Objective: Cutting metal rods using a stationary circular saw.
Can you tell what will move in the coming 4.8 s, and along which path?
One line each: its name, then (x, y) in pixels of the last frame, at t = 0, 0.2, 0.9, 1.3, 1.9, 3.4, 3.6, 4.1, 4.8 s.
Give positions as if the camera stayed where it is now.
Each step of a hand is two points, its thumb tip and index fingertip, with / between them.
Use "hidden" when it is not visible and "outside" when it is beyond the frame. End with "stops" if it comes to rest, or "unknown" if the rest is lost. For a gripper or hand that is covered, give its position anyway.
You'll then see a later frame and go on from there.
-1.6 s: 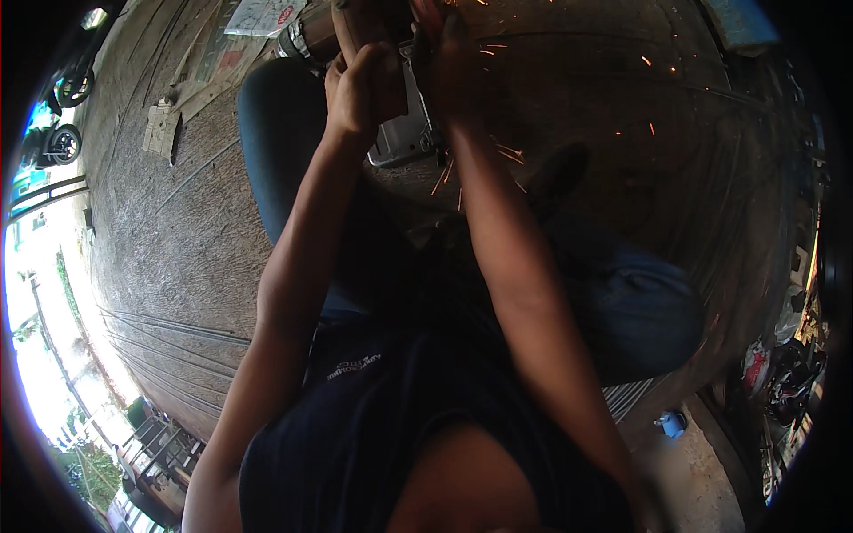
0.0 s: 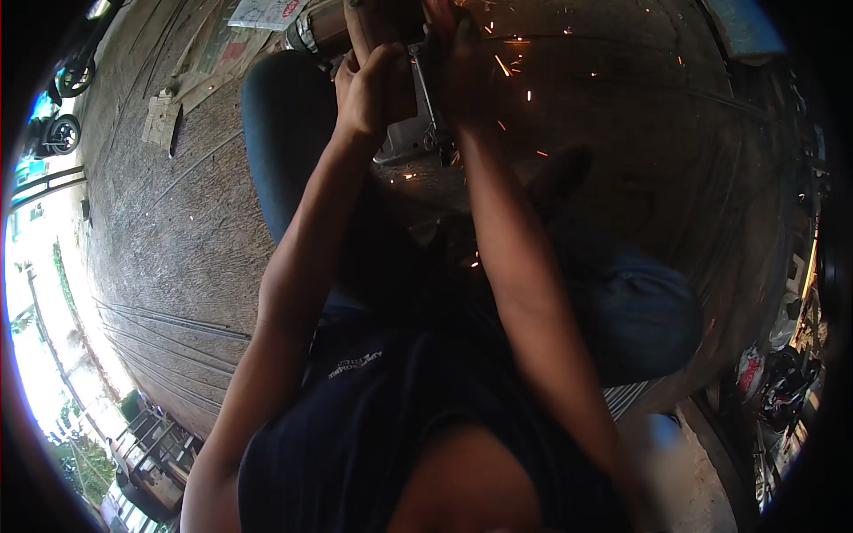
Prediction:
red chop saw cutting head: (397, 20) (405, 20) (404, 22) (398, 23) (408, 23) (402, 28) (406, 11) outside outside
long thin metal rods: hidden hidden hidden hidden hidden hidden hidden (515, 49) (546, 38)
left hand: (392, 46)/(393, 53) (396, 47)/(397, 54) (396, 50)/(396, 57) (394, 52)/(394, 56) (399, 53)/(397, 56) (404, 72)/(398, 69) (394, 39)/(377, 34) outside unknown
right hand: (431, 27)/(468, 19) (438, 26)/(463, 28) (438, 32)/(465, 32) (437, 29)/(460, 29) (442, 36)/(465, 29) (438, 49)/(454, 34) (431, 27)/(451, 22) outside (548, 36)/(543, 26)

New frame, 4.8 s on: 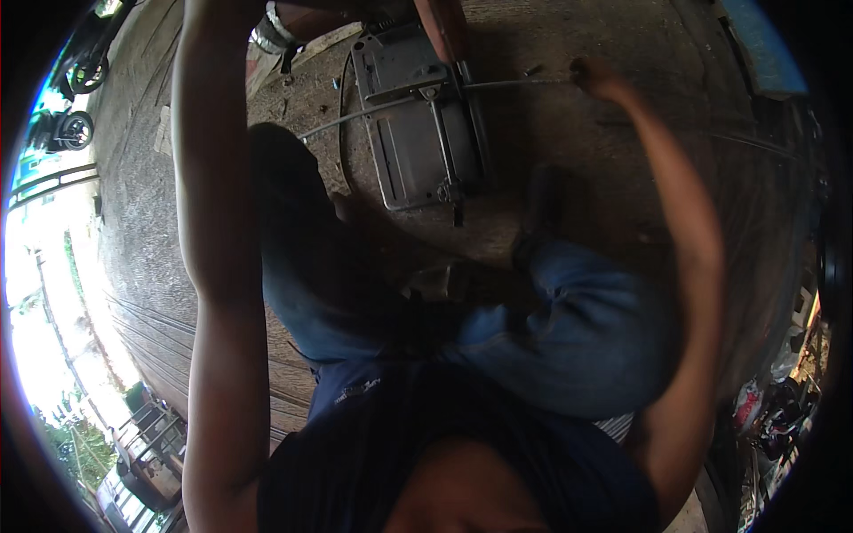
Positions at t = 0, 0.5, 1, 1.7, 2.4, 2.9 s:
red chop saw cutting head: (400, 13) outside outside outside outside hidden
long thin metal rods: (578, 81) (570, 91) (577, 64) (577, 59) (574, 60) (577, 66)
right hand: (581, 76)/(576, 63) (559, 94)/(562, 83) (565, 65)/(571, 61) (557, 57)/(560, 53) stops

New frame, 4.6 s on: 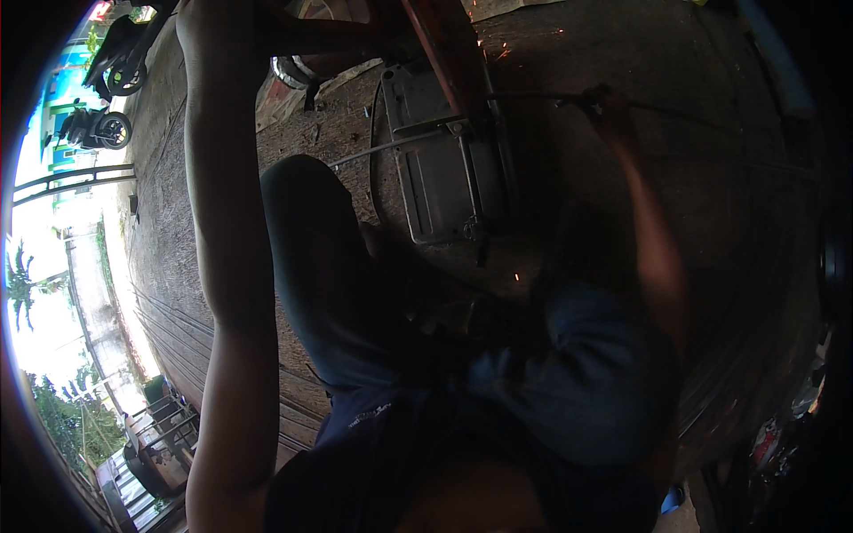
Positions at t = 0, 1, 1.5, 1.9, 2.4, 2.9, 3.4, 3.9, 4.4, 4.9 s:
red chop saw cutting head: (400, 33) (392, 32) (377, 31) (364, 20) (352, 15) (342, 28) stops
long thin metal rods: (596, 99) (598, 111) (598, 113) (636, 124) (718, 21) hidden outside (511, 53) outside outside
left hand: outside outside outside outside outside (118, 50)/outside unknown
right hand: (569, 95)/(570, 90) (577, 107)/(578, 100) (589, 119)/(590, 109) (624, 139)/(623, 117) outside unknown

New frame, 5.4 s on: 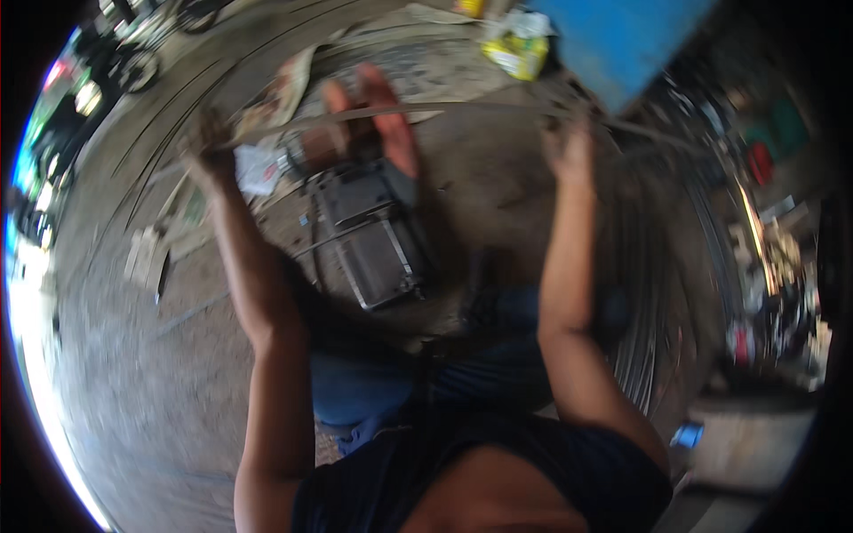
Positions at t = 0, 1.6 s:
long thin metal rods: (460, 107) (599, 82)
left hand: (217, 131)/(206, 111) outside
right hand: (581, 104)/(562, 93) (709, 193)/(702, 184)

